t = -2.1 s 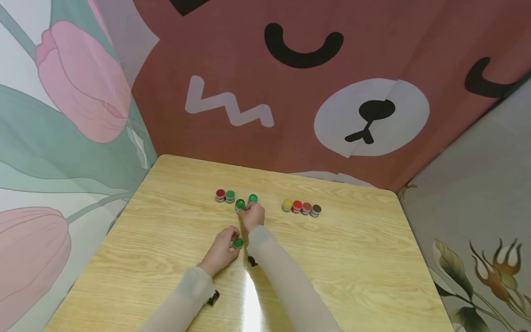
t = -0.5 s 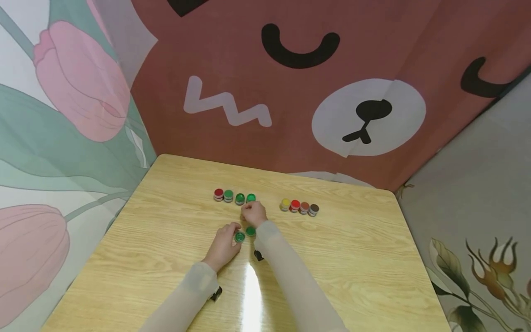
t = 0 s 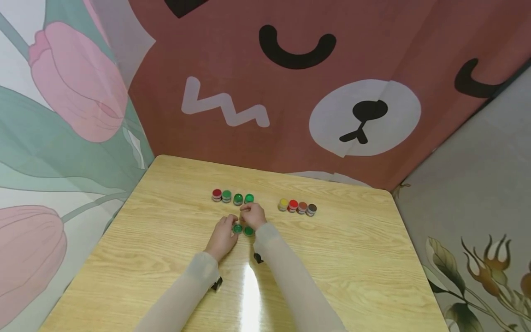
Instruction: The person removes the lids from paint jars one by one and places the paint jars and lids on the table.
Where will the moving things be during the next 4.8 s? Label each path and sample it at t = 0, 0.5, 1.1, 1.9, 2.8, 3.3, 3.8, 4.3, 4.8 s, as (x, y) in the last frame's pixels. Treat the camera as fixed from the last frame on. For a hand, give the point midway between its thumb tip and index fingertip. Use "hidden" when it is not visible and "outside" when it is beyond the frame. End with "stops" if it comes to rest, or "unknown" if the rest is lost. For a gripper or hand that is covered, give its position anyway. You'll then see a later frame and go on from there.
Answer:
green paint jar: (227, 197) (227, 197) (227, 197) (226, 199) (227, 211) (226, 214) stops
green jar lid: (227, 194) (227, 194) (227, 194) (226, 196) (227, 208) stops
left hand: (239, 228) (228, 214) (222, 190) (225, 196) (226, 210) stops
right hand: (243, 211) (240, 210) (232, 205) (231, 204) (234, 208) (232, 210) stops

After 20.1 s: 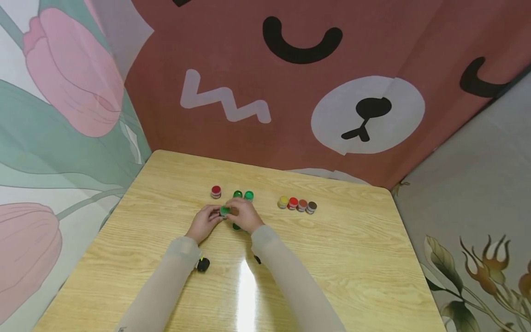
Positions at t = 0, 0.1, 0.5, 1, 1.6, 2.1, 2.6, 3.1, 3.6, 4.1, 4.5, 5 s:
green paint jar: (224, 213) (224, 213) (224, 213) (223, 213) (223, 213) (224, 213) (224, 211) (227, 205) (228, 200) (228, 196) stops
green jar lid: (225, 210) (225, 210) (224, 210) (224, 210) (223, 209) (228, 206) (234, 209) (229, 219) (226, 224) stops
left hand: (224, 213) (224, 213) (224, 213) (224, 213) (225, 213) (225, 213) (225, 212) (226, 207) (226, 201) stops
right hand: (226, 212) (225, 212) (225, 212) (225, 213) (225, 212) (229, 205) (238, 204) (232, 213) (227, 220) stops

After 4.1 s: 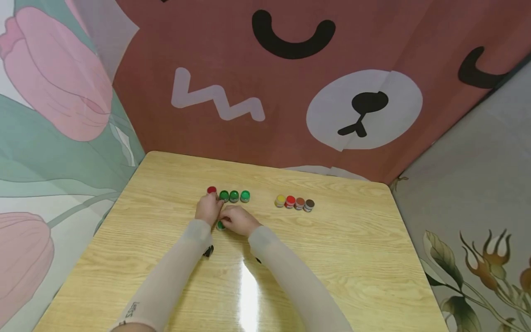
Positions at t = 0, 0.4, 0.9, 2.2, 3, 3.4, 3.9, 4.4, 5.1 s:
dark red paint jar: (212, 191) (212, 191) (212, 191) (212, 191) (211, 195) (208, 202) (210, 209) stops
left hand: (223, 203) (223, 202) (223, 201) (204, 194) (206, 195) (203, 200) (207, 207) (209, 209) (210, 212)
right hand: (221, 221) (220, 223) (221, 223) (220, 206) (219, 205) (219, 207) (218, 211) stops

